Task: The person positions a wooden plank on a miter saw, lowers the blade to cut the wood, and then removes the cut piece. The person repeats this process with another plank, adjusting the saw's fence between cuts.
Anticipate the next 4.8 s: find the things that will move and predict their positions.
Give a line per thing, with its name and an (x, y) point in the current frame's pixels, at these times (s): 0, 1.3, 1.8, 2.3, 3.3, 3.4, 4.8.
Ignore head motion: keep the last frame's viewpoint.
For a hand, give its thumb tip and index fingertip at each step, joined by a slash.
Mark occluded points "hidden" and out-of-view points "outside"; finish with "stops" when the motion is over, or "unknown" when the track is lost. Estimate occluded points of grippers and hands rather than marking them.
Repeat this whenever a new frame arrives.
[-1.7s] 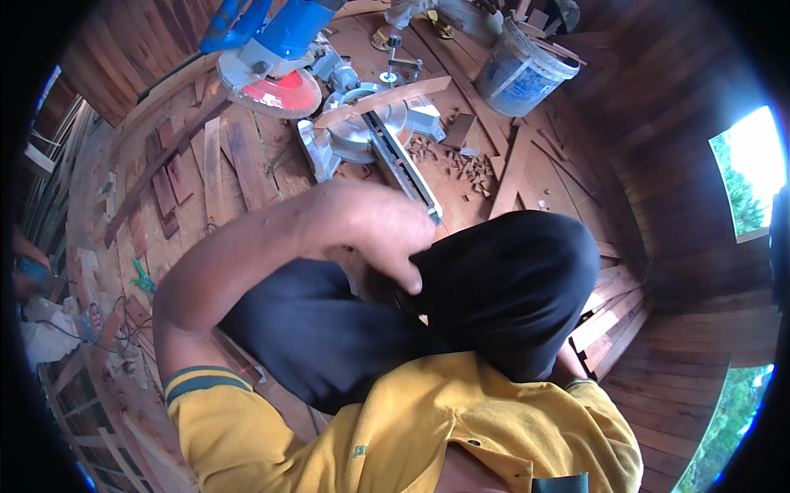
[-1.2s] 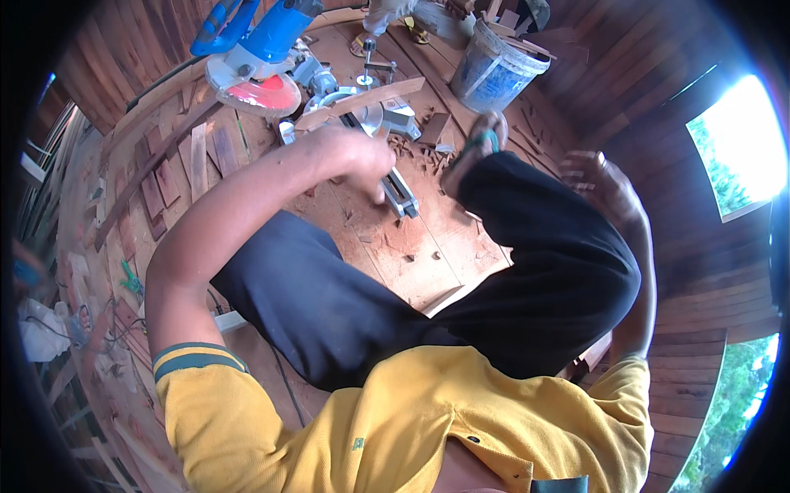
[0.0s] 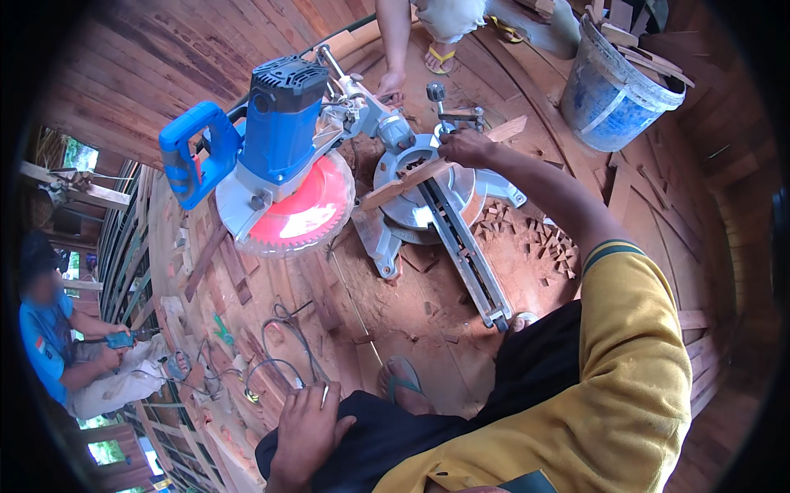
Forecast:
wooden plank with pointed end: (434, 166) (537, 251) (534, 251) (553, 262) stops
blue miter saw with red blade: (327, 173) (328, 197) (325, 190) (324, 185) (320, 184) stops
left hand: (352, 422)/(336, 387) (176, 174)/(186, 171) (178, 162)/(183, 159) (172, 160)/(185, 152) (162, 161)/(182, 159) (162, 158)/(182, 160) (168, 194)/(180, 185)
right hand: (448, 158)/(444, 154) (570, 272)/(568, 266) (564, 268)/(566, 255) (467, 323)/(492, 271) (469, 312)/(490, 269) (469, 312)/(491, 269) (452, 258)/(470, 237)

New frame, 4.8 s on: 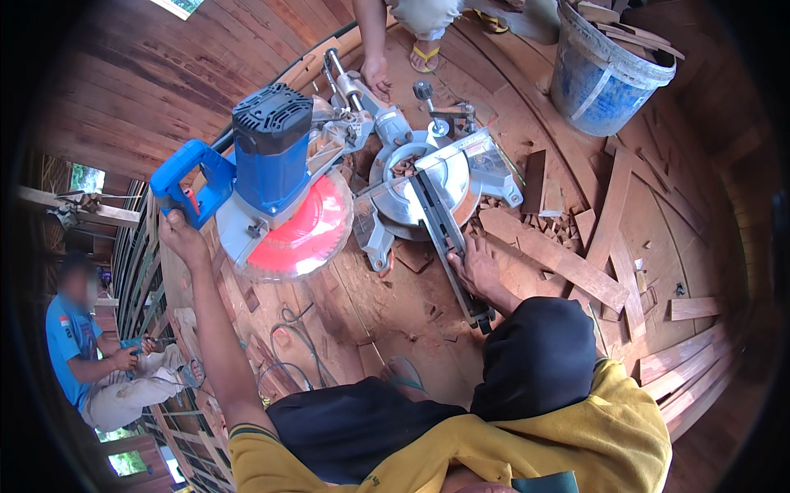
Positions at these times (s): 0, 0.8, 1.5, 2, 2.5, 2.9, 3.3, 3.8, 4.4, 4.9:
blue miter saw with red blade: (309, 191) (321, 177) (364, 135) (395, 123) (406, 124) (404, 128) (404, 143) stops
left hand: (168, 211)/(181, 202) (176, 136)/(179, 139) outside outside outside outside (127, 191)/(126, 162) (115, 313)/(97, 286) (179, 419)/(150, 372) (300, 410)/(276, 364)
right hand: (449, 256)/(467, 233) (444, 258)/(464, 233) (442, 255)/(462, 231) (441, 256)/(462, 232) (454, 253)/(472, 228) (558, 188)/(560, 167) (583, 153)/(577, 127) (559, 186)/(551, 165) (547, 111)/(538, 95) (469, 85)/(467, 78)

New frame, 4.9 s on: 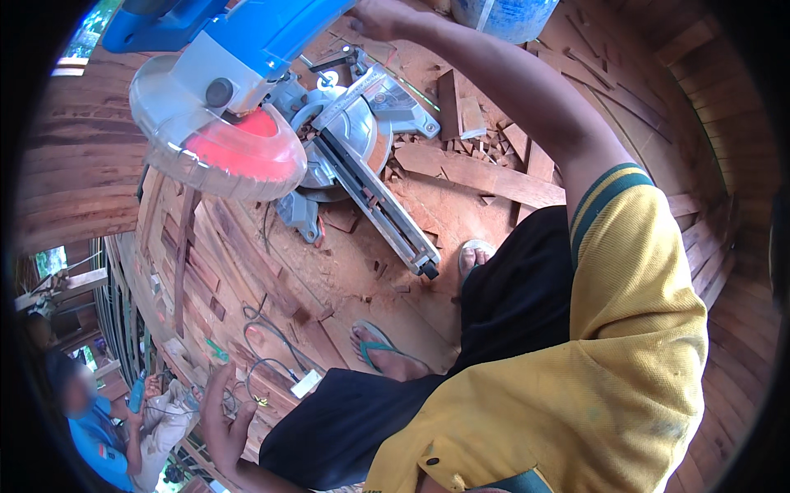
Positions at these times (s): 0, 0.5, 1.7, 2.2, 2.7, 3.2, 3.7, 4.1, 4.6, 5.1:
blue miter saw with red blade: (265, 105) (265, 105) (265, 105) (269, 102) (328, 139) (336, 135) (345, 142) (360, 137) (356, 143) (339, 138)
left hand: (262, 409)/(231, 370) (280, 424)/(244, 380) (283, 429)/(250, 387) (350, 417)/(333, 391) (342, 432)/(326, 405) (342, 433)/(324, 405) (335, 430)/(317, 400) (335, 431)/(315, 401) (314, 413)/(300, 374) (307, 393)/(295, 344)
right hand: (350, 29)/(347, 22) (348, 59)/(343, 44) (388, 9)/(389, 4) unknown

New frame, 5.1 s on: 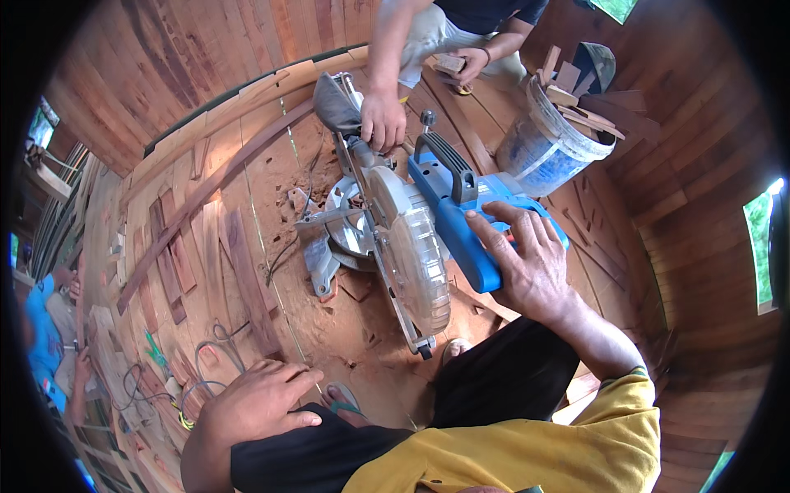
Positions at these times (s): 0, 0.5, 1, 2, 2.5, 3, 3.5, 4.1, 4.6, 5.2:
blue miter saw with red blade: (407, 222) (393, 234) (389, 241) (374, 243) (374, 246) (376, 244) (374, 247) (375, 243) (399, 234) (402, 229)
left hand: (319, 424)/(315, 376) (325, 402)/(319, 362) (329, 403)/(316, 372) (339, 388)/(328, 350) (338, 381)/(328, 342) (340, 376)/(331, 336) (347, 370)/(339, 331) (346, 348)/(337, 307) (322, 367)/(323, 320) (312, 375)/(309, 328)
right hand: (481, 263)/(471, 212) (486, 244)/(487, 205) (499, 235)/(491, 192) (478, 240)/(480, 199) (480, 241)/(481, 202) (479, 243)/(480, 199) (481, 247)/(480, 198) (484, 243)/(483, 196) (505, 247)/(488, 203) (489, 289)/(470, 222)

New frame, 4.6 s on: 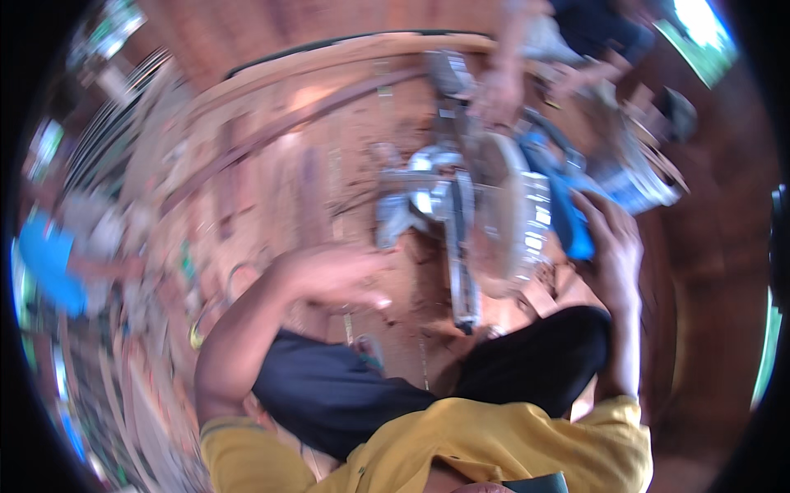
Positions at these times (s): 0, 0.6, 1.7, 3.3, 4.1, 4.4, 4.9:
blue miter saw with red blade: (494, 203) (500, 200) (487, 222) (497, 215) (495, 203) (492, 210) (488, 219)
left hand: (384, 308)/(394, 264) (375, 313)/(380, 267) (393, 302)/(389, 274) (468, 266)/(465, 242) (348, 206)/(329, 200) (346, 204)/(330, 199) (374, 198)/(356, 192)
right hand: (580, 243)/(579, 197) (556, 276)/(563, 208) (562, 320)/(559, 241) (588, 253)/(600, 204) (562, 291)/(584, 216) (549, 330)/(560, 254) (551, 347)/(555, 260)

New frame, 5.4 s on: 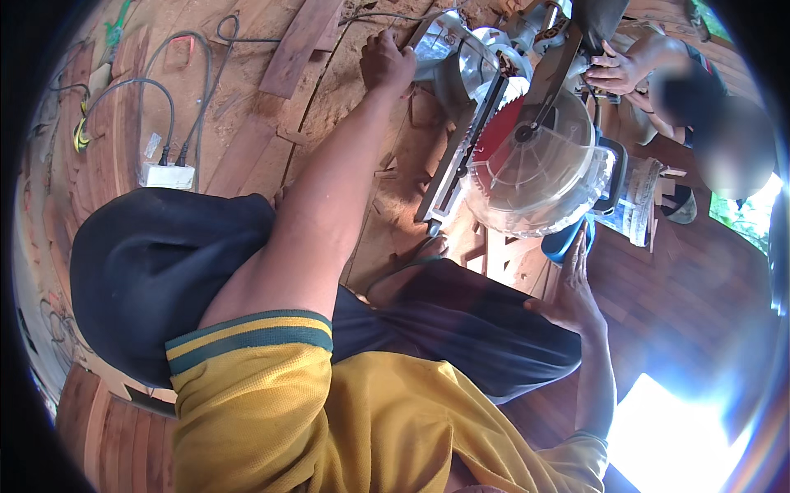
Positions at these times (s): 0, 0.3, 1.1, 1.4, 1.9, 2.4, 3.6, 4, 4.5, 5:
blue miter saw with red blade: (525, 142) (526, 143) (570, 136) (574, 143) stops
left hand: (407, 46)/(391, 32) (402, 43)/(387, 31) (440, 31)/(436, 17) (503, 72)/(517, 67) (492, 79)/(508, 81) (446, 14)/(446, 3) (475, 18)/(487, 13) (505, 75)/(515, 67) (478, 42)/(466, 35) (474, 54)/(472, 44)
right hand: (528, 301)/(583, 226) (531, 290)/(584, 224) (626, 242)/(672, 232) (622, 246)/(670, 235) (622, 247)/(667, 238) (620, 245)/(664, 239) (620, 245)/(656, 239) (622, 250)/(662, 242) (622, 252)/(664, 239) (624, 248)/(666, 236)

